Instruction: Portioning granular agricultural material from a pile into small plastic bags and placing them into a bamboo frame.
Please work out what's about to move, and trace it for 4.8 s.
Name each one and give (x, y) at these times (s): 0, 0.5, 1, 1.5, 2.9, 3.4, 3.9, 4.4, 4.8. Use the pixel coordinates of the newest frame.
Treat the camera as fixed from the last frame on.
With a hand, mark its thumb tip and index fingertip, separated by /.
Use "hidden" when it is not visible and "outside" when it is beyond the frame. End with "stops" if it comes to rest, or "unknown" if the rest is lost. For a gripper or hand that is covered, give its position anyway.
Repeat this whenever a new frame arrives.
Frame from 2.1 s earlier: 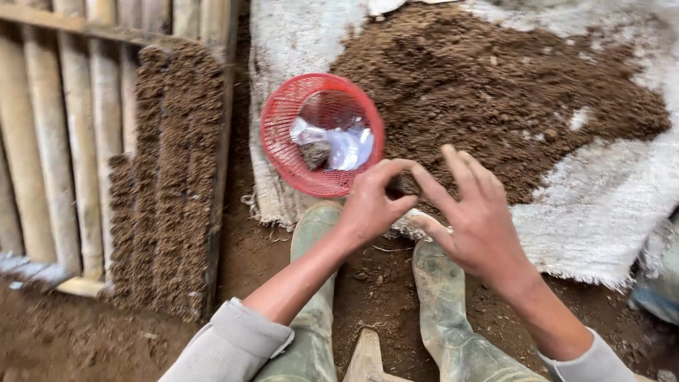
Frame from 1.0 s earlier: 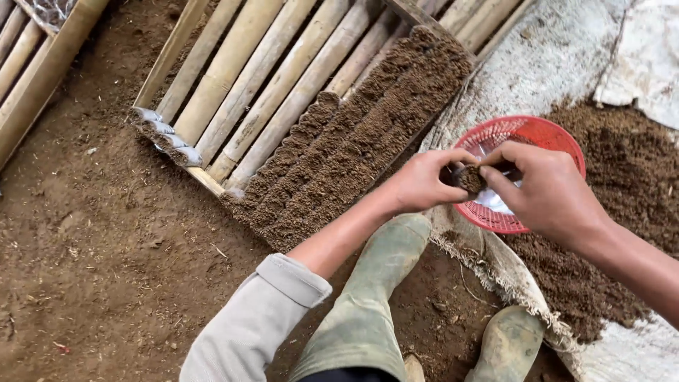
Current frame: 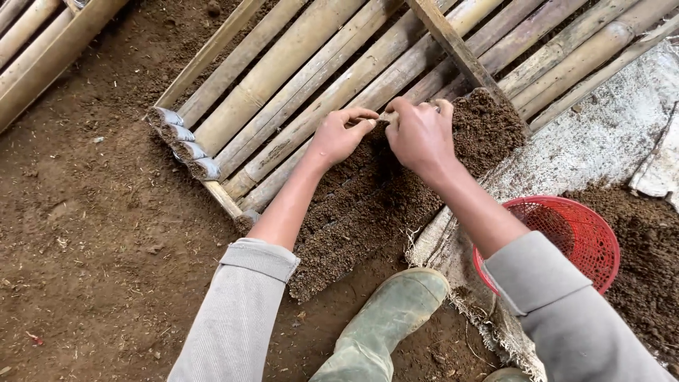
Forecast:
small clear plastic bag: hidden hidden hidden hidden hidden (537, 244) (597, 295) outside outside
left hand: (374, 120)/(379, 112) (384, 137)/(382, 123) (386, 139)/(384, 125) (376, 126)/(382, 114) (394, 128)/(404, 107) (451, 151)/(467, 143) (596, 281)/(586, 275) (529, 244)/(530, 245) (587, 273)/(631, 268)
right hand: (395, 123)/(391, 115) (395, 136)/(387, 118) (389, 132)/(387, 126) (379, 130)/(380, 135) (541, 254)/(547, 230) (540, 239)/(551, 235) (628, 293)/(622, 294) outside/(676, 359) outside

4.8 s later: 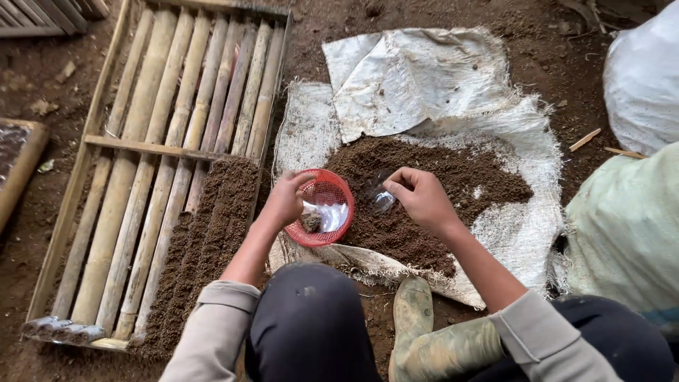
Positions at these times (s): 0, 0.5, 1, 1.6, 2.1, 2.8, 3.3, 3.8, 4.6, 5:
small clear plastic bag: (381, 194) (452, 229) (487, 216) (453, 193) (448, 183) (437, 197) (436, 198) (433, 200) (441, 203) (435, 204)
left hand: (301, 195)/(317, 178) (464, 217)/(450, 228) (485, 201)/(490, 211) (470, 174)/(465, 166) (451, 175)/(448, 173) (441, 189)/(439, 191) (436, 195)/(436, 202) (428, 192)/(430, 201) (441, 191)/(436, 189) (435, 189)/(432, 198)
right hand: (389, 186)/(383, 192) (458, 210)/(452, 223) (500, 198)/(484, 201) (462, 176)/(455, 185) (454, 175)/(445, 186) (445, 186)/(437, 196) (445, 186)/(441, 196) (445, 191)/(440, 200) (452, 187)/(446, 194) (444, 191)/(438, 198)

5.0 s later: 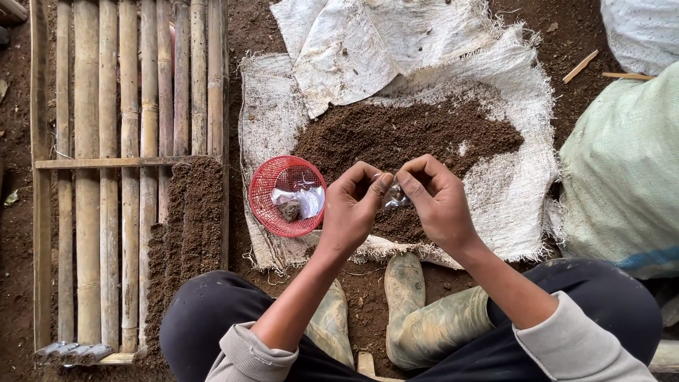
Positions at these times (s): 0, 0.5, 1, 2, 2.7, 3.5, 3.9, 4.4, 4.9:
small clear plastic bag: (394, 191) (396, 184) (392, 186) (398, 198) (426, 227) (437, 202) (449, 191) (390, 161) (383, 149)
left hand: (390, 175)/(389, 185) (397, 177)/(392, 183) (403, 185)/(393, 185) (403, 194)/(406, 163) (411, 232)/(409, 232) (418, 211)/(423, 208) (426, 236)/(445, 202) (396, 218)/(395, 165) (384, 193)/(389, 151)
right hand: (402, 175)/(397, 182) (413, 166)/(408, 155) (411, 181)/(397, 173) (407, 198)/(403, 197) (416, 204)/(418, 214) (440, 178)/(427, 156) (433, 174)/(424, 156) (380, 208)/(378, 193) (348, 205)/(335, 189)

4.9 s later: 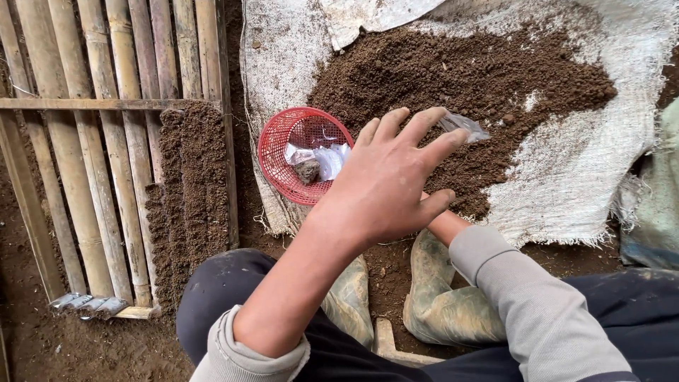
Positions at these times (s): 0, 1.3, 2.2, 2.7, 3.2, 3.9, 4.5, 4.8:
small clear plastic bag: (462, 128) (461, 161) (452, 157) (439, 156) (460, 175) (449, 170) (443, 169) (442, 172)
left hand: (454, 195)/(468, 132) (447, 217)/(464, 174) (437, 218)/(456, 166) (422, 204)/(441, 169) (444, 208)/(459, 181) (445, 202)/(452, 175) (440, 199)/(440, 175) (440, 200)/(443, 176)
right hand: (381, 174)/(367, 152) (415, 162)/(421, 135) (422, 171)/(420, 163) (451, 161)/(446, 152) (481, 187)/(464, 160) (481, 148)/(469, 133) (447, 183)/(433, 161) (439, 192)/(432, 168)

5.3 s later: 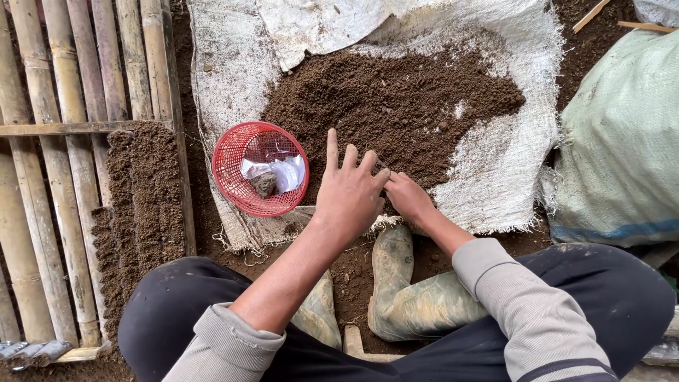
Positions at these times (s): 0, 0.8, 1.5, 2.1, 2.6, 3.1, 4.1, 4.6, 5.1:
small clear plastic bag: (380, 168) (384, 172) (383, 170) (384, 171) (389, 173) (400, 179) (310, 97) (285, 63) (312, 80)
left hand: (378, 199)/(380, 175) (376, 209)/(381, 182) (379, 209)/(384, 180) (382, 210)/(385, 183) (390, 214)/(391, 185) (396, 220)/(400, 194) (319, 121)/(323, 99) (300, 90)/(300, 60) (325, 107)/(325, 76)
right hand: (388, 194)/(382, 188) (394, 175)/(382, 164) (391, 180)/(379, 159) (391, 172)/(379, 153) (397, 165)/(393, 157) (397, 176)/(401, 175) (344, 158)/(330, 135) (294, 132)/(290, 119) (383, 132)/(384, 114)

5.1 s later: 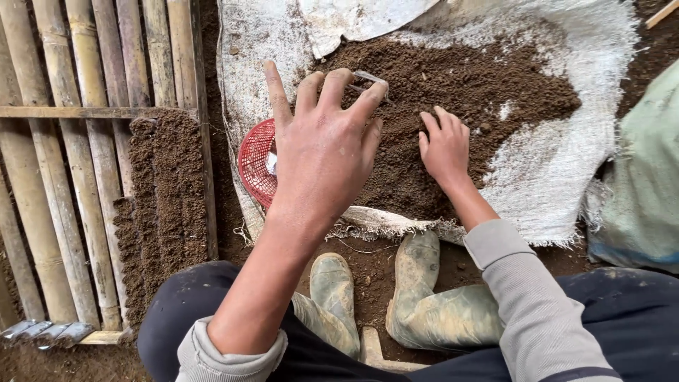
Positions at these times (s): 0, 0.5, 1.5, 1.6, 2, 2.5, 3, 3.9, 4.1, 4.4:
small clear plastic bag: (366, 89) (383, 102) (421, 157) (425, 162) (438, 182) (450, 181) (444, 173) (445, 174) (446, 173) (440, 176)
left hand: (379, 120)/(382, 85) (399, 133)/(402, 97) (423, 195)/(428, 168) (425, 204)/(432, 177) (429, 218)/(437, 190) (430, 213)/(443, 191) (422, 209)/(437, 188) stops
right hand: (420, 133)/(423, 113) (407, 163)/(398, 150) (393, 180)/(388, 165) (396, 180)/(391, 166) (433, 171)/(426, 161) (464, 192)/(451, 171) (458, 179)/(444, 152) (455, 181)/(436, 156) (466, 173)/(444, 153) (461, 183)/(436, 178)

